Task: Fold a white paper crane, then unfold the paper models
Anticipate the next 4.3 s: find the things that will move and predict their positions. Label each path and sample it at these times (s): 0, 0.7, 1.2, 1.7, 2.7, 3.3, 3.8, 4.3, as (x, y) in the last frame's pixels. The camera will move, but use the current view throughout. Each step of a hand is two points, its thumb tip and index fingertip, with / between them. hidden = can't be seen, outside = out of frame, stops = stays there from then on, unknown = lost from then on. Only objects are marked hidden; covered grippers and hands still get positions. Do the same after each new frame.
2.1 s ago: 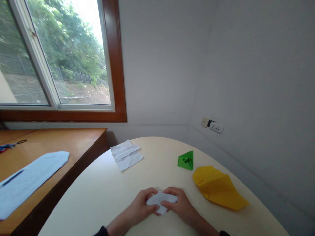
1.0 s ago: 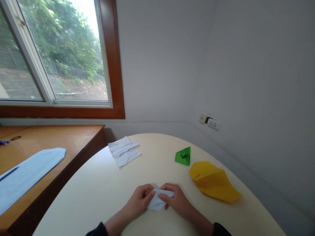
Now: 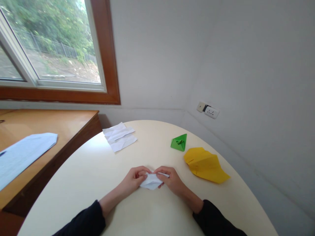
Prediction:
white folded paper crane: (153, 180) (152, 181) (152, 180) (150, 187) (149, 183) (147, 180) (145, 178) (144, 179)
left hand: (152, 175)/(151, 175) (146, 179)/(150, 179) (151, 176)/(151, 181) (153, 186)/(152, 191) (152, 180)/(151, 188) (149, 176)/(150, 183) (146, 171)/(148, 178) (141, 163)/(151, 177)
right hand: (154, 175)/(152, 175) (154, 184)/(152, 179) (152, 183)/(152, 180) (152, 188)/(151, 185) (155, 173)/(153, 171) (160, 164)/(158, 162) (158, 179)/(151, 173) (156, 179)/(147, 176)

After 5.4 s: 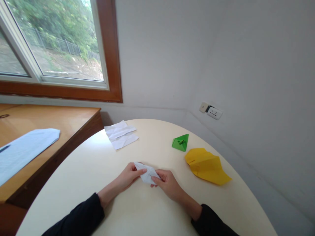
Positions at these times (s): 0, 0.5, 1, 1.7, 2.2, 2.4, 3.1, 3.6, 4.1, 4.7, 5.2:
white folded paper crane: (148, 173) (148, 169) (148, 169) (149, 167) (150, 167) (150, 166) (149, 168) (152, 172) (151, 174) (151, 173) (149, 176)
left hand: (148, 170)/(149, 174) (146, 165)/(148, 166) (147, 166)/(150, 169) (148, 167)/(151, 167) (149, 169)/(152, 166) (150, 169)/(152, 167) (153, 171)/(151, 168) (153, 171)/(149, 165) (150, 173)/(147, 164) (151, 177)/(142, 182) (152, 175)/(146, 184)
right hand: (149, 178)/(147, 178) (155, 177)/(151, 169) (151, 176)/(148, 176) (155, 172)/(152, 174) (156, 171)/(154, 173) (156, 171)/(154, 173) (154, 173)/(151, 174) (153, 170)/(151, 165) (151, 172)/(149, 173) (151, 174)/(149, 177) (150, 176)/(147, 178)

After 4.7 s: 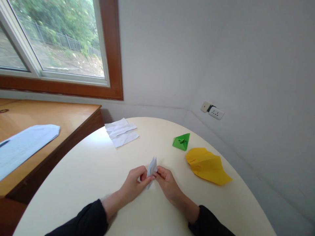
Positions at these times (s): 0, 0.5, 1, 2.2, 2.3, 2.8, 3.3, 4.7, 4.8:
white folded paper crane: (152, 172) (150, 174) (149, 176) (147, 168) (147, 168) (146, 168) (147, 171) (144, 166) (144, 165)
left hand: (151, 175)/(143, 181) (152, 173)/(146, 182) (154, 173)/(150, 179) (154, 170)/(149, 181) (153, 170)/(149, 181) (150, 165)/(147, 176) (151, 167)/(147, 178) (149, 164)/(147, 175) (148, 163)/(147, 175)
right hand: (152, 173)/(150, 175) (151, 174)/(147, 177) (150, 174)/(149, 177) (155, 171)/(151, 173) (154, 171)/(151, 172) (153, 174)/(147, 172) (150, 171)/(154, 180) (151, 178)/(144, 171) (150, 178)/(144, 170)

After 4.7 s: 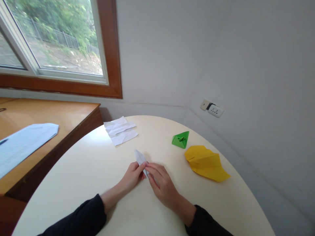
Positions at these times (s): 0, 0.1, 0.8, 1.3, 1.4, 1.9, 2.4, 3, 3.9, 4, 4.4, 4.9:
white folded paper crane: (143, 163) (143, 163) (145, 163) (148, 163) (148, 163) (147, 164) (149, 166) stops
left hand: (148, 161)/(146, 173) (147, 161)/(146, 172) (146, 169)/(153, 164) (150, 165)/(155, 163) (150, 166)/(155, 163) (151, 168)/(151, 178) (152, 171)/(149, 177) (151, 167)/(147, 167) (150, 167)/(148, 169) (150, 166)/(147, 171) (148, 167)/(146, 168) (146, 171)/(151, 173)
right hand: (150, 175)/(143, 168) (149, 175)/(143, 167) (151, 173)/(145, 166) (154, 170)/(147, 166) (154, 171)/(147, 166) (155, 172)/(148, 165) (156, 170)/(150, 163) (158, 168)/(154, 162) (156, 168)/(154, 161) (157, 168)/(155, 162) (157, 171)/(153, 171) (155, 169)/(154, 170)

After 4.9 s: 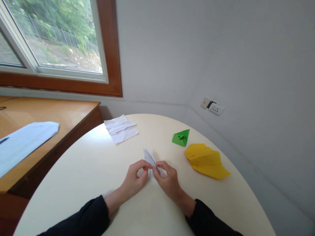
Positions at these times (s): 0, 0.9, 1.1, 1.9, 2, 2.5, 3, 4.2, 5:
left hand: (147, 168)/(152, 171) (149, 164)/(149, 168) (149, 165)/(149, 168) (149, 167)/(148, 172) (150, 167)/(149, 172) (150, 166)/(148, 171) (152, 163)/(147, 168) (151, 163)/(144, 169) (152, 162)/(149, 164)
right hand: (155, 167)/(154, 167) (155, 168)/(153, 161) (155, 166)/(158, 157) (155, 166)/(152, 161) (155, 166)/(152, 161) (154, 166)/(154, 163) (153, 165)/(155, 161) (151, 165)/(153, 168) (150, 166)/(152, 168)

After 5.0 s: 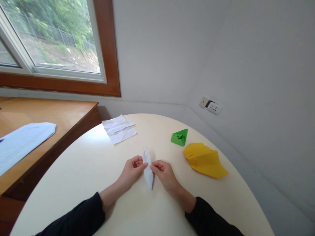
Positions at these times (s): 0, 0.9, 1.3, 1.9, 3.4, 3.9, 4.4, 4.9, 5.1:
white folded paper crane: (148, 168) (147, 175) (147, 177) (146, 179) (146, 177) (151, 170) (151, 169) (150, 167) (150, 166)
left hand: (150, 162)/(147, 164) (150, 165)/(146, 170) (147, 162)/(145, 169) (146, 159)/(147, 163) (144, 157)/(143, 163) (151, 164)/(150, 164) stops
right hand: (149, 166)/(150, 168) (146, 170)/(152, 175) (145, 171)/(152, 175) (145, 173)/(151, 176) (145, 172)/(151, 175) (150, 164)/(153, 169) (151, 163)/(155, 161) (150, 164)/(155, 165) (150, 165)/(154, 165)

